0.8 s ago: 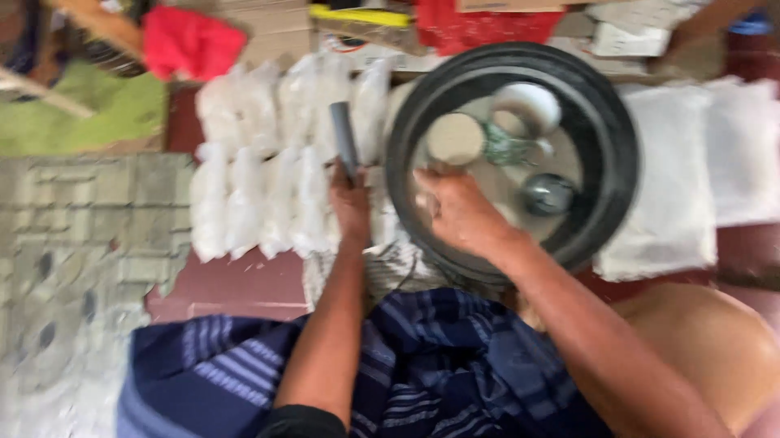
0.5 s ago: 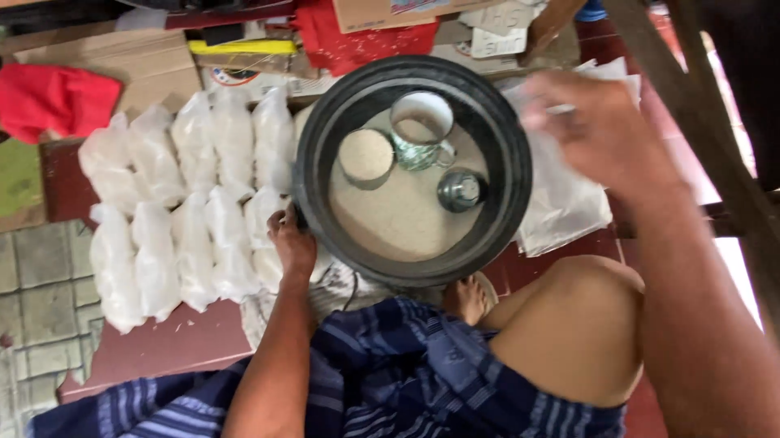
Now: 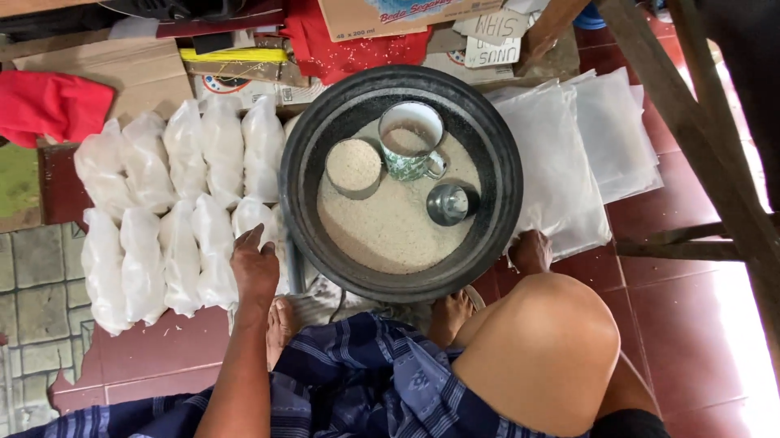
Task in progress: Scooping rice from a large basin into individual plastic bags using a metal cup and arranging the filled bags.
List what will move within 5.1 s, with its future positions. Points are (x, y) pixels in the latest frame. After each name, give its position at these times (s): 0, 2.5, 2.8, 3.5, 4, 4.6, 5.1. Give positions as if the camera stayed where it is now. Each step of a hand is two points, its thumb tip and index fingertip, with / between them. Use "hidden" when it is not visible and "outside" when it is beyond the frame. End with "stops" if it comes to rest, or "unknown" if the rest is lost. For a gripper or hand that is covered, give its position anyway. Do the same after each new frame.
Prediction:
clear plastic bag: (551, 170) hidden (617, 115) (317, 175) (197, 173) (301, 145) (218, 124)
left hand: (271, 245)/(263, 223) (466, 316)/(470, 245) (445, 259)/(459, 242) (214, 168)/(210, 217) (265, 185)/(260, 235) (301, 191)/(294, 182) (281, 154)/(279, 141)

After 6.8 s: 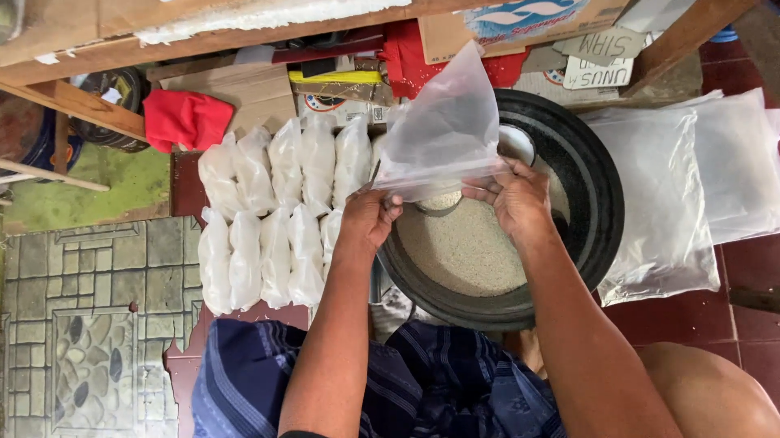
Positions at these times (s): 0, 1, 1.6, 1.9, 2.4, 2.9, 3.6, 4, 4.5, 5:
clear plastic bag: (444, 131) (440, 114) (444, 141) (449, 137) (446, 134) (454, 152) (496, 229) (488, 238) (482, 223) (469, 216)
large metal measuring cup: (438, 197) (438, 197) (438, 197) (438, 197) (452, 227) (496, 258) (573, 319) (545, 305) (553, 288) (540, 261)
left hand: (384, 188)/(383, 184) (407, 191)/(413, 195) (424, 217)/(414, 214) (416, 237)/(418, 238) (432, 232)/(426, 232) (465, 240)/(481, 253) (510, 298)/(555, 291) (475, 291)/(509, 287) (493, 270)/(523, 266) (483, 277)/(521, 250)
right hand: (494, 163)/(496, 160) (445, 174)/(442, 158) (470, 213)/(460, 204) (481, 233)/(481, 221) (437, 250)/(474, 208) (497, 286)/(512, 228) (588, 324)/(561, 265) (563, 317)/(535, 242) (556, 282)/(540, 224) (540, 258)/(525, 190)

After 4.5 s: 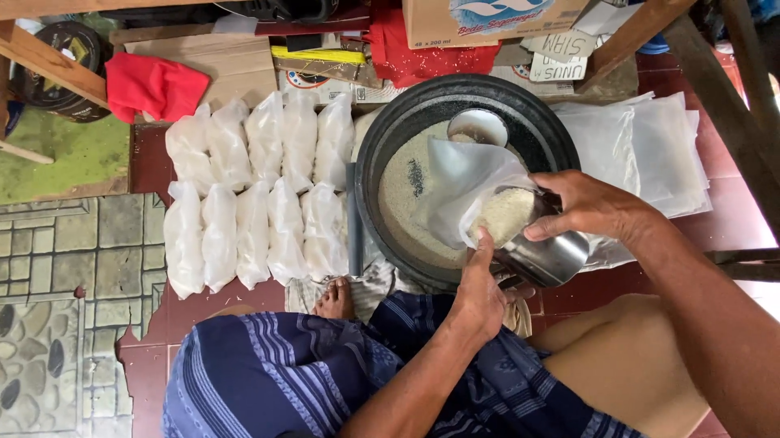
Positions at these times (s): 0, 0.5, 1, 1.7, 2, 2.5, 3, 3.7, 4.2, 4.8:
clear plastic bag: (469, 189) (461, 178) (459, 181) (453, 177) (449, 175) (442, 168) (443, 167) (449, 154) stops
large metal measuring cup: (534, 238) (521, 205) (522, 197) (514, 187) (510, 183) (505, 171) (501, 159) (538, 129) (544, 117) (539, 107)
left hand: (479, 229)/(503, 230) (475, 227)/(505, 210) (480, 210)/(513, 201) (480, 202)/(512, 193) (474, 199)/(512, 190) (471, 188)/(505, 182) (468, 186)/(495, 184) (471, 197)/(489, 193) (467, 193)/(483, 192) (447, 185)/(486, 197)
right hand: (534, 238)/(519, 191) (523, 215)/(508, 159) (514, 200)/(518, 157) (507, 180)/(516, 151) (500, 177)/(513, 144) (512, 173)/(560, 176) (494, 164)/(542, 151) (498, 150)/(551, 115) (493, 142)/(539, 100) (489, 137)/(539, 89)

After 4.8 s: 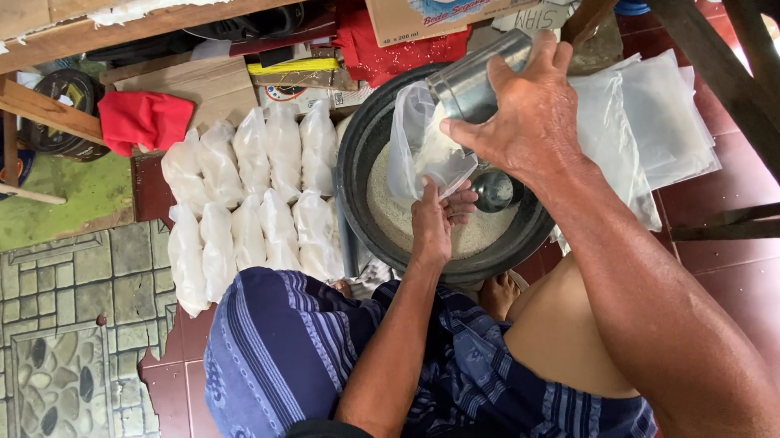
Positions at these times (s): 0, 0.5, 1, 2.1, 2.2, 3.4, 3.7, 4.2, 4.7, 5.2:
clear plastic bag: (424, 146) (422, 147) (425, 145) (418, 147) (417, 147) (408, 148) (414, 156) (409, 158) (424, 148) (466, 144)
large metal measuring cup: (481, 83) (469, 79) (476, 74) (454, 70) (447, 70) (454, 223) (475, 227) stops
left hand: (424, 176)/(466, 183) (423, 177)/(461, 183) (434, 179)/(464, 185) (426, 182)/(457, 187) (426, 180)/(456, 186) (407, 191)/(422, 195) (423, 207)/(435, 211) (393, 213)/(407, 223) (353, 183)/(368, 170) (346, 151)/(375, 145)
right hand: (453, 122)/(494, 66) (444, 123)/(480, 63) (452, 121)/(484, 59) (438, 123)/(468, 47) (432, 121)/(461, 46) (451, 218)/(474, 216) (443, 144)/(470, 143) (432, 100)/(435, 96) (497, 102)/(490, 97) (589, 98)/(575, 130)

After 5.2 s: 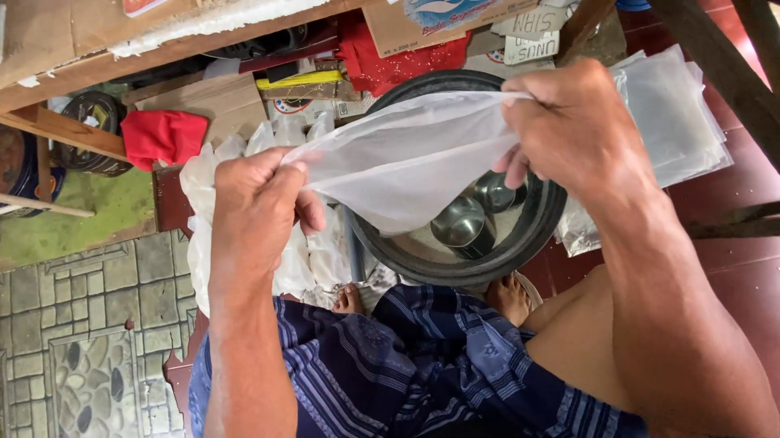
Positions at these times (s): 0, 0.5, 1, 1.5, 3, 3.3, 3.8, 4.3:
clear plastic bag: (408, 161) (468, 175) (463, 172) (482, 183) (436, 144) (438, 175) (443, 186) (438, 179)
left hand: (298, 171)/(327, 164) (384, 178)/(399, 185) (369, 183)/(389, 175) (434, 179)/(451, 151) (413, 195)/(414, 198) (401, 210)/(405, 227) (405, 218)/(375, 204) (434, 222)/(435, 222)
right hand: (521, 113)/(509, 144) (577, 158)/(560, 176) (579, 144)/(568, 173) (555, 154)/(541, 194) (496, 179)/(496, 187) (497, 185)/(502, 195) (488, 203)/(495, 206) (471, 195)/(496, 182)

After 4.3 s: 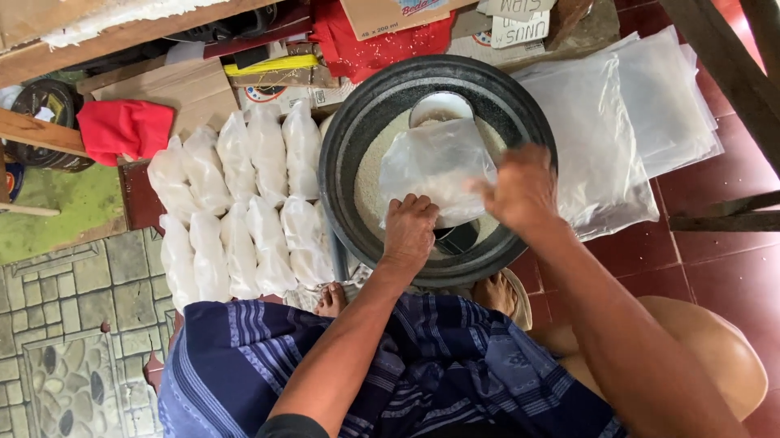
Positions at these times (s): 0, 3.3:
clear plastic bag: (436, 170) (170, 211)
left hand: (432, 217)/(434, 217) (148, 214)/(136, 203)
right hand: (472, 188)/(499, 172) (386, 336)/(378, 334)

